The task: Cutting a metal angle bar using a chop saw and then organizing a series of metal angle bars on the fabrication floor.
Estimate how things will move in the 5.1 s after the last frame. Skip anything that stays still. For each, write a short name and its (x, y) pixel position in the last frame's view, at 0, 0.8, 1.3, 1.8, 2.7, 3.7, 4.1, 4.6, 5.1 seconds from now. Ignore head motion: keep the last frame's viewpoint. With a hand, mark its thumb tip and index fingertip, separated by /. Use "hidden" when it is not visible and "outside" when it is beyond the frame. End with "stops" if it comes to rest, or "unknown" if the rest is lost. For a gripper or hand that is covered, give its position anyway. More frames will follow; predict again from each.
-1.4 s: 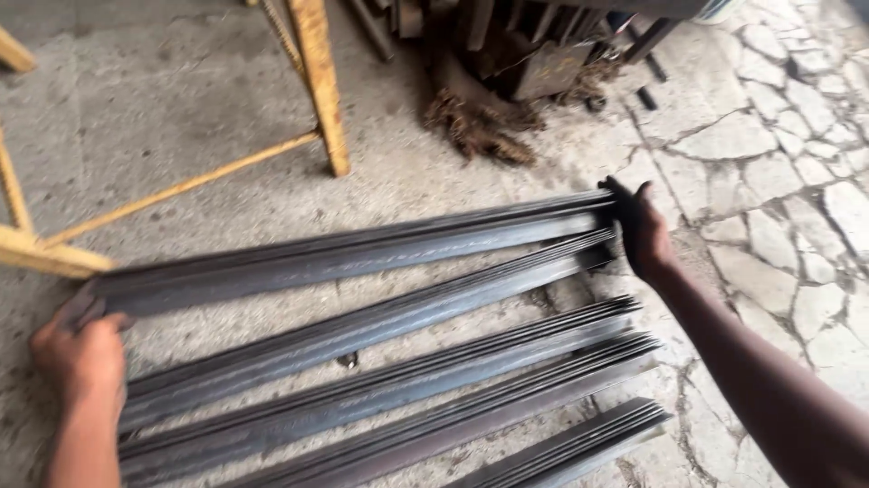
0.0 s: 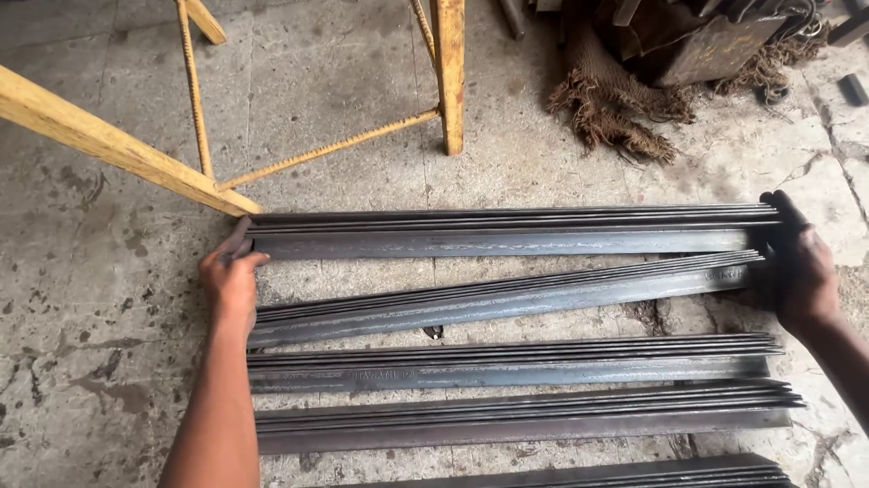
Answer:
stack of dark steel angle bars: (513, 232) (507, 238) (488, 234) (484, 234) (497, 234) (525, 231) (521, 232) (515, 236) (513, 234)
left hand: (259, 261)/(248, 223) (437, 245)/(420, 216) (477, 248)/(463, 210) (480, 242)/(477, 207) (515, 258)/(490, 206) (545, 317)/(539, 222) (532, 350)/(557, 251) (535, 341)/(556, 261) (529, 340)/(552, 260)
right hand: (812, 224)/(774, 197) (770, 242)/(770, 211) (749, 227)/(753, 196) (718, 226)/(730, 199) (715, 233)/(737, 203) (715, 208)/(736, 182) (725, 202)/(737, 175) (720, 201)/(727, 177) (721, 199)/(728, 177)

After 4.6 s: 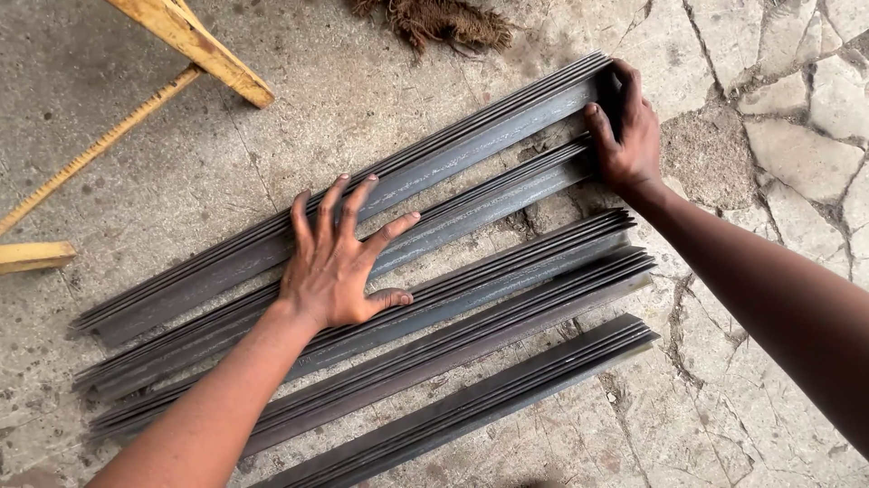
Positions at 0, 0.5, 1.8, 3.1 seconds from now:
left hand: (409, 304)/(414, 217) (405, 302)/(413, 213) (475, 409)/(465, 335) (447, 415)/(440, 400)

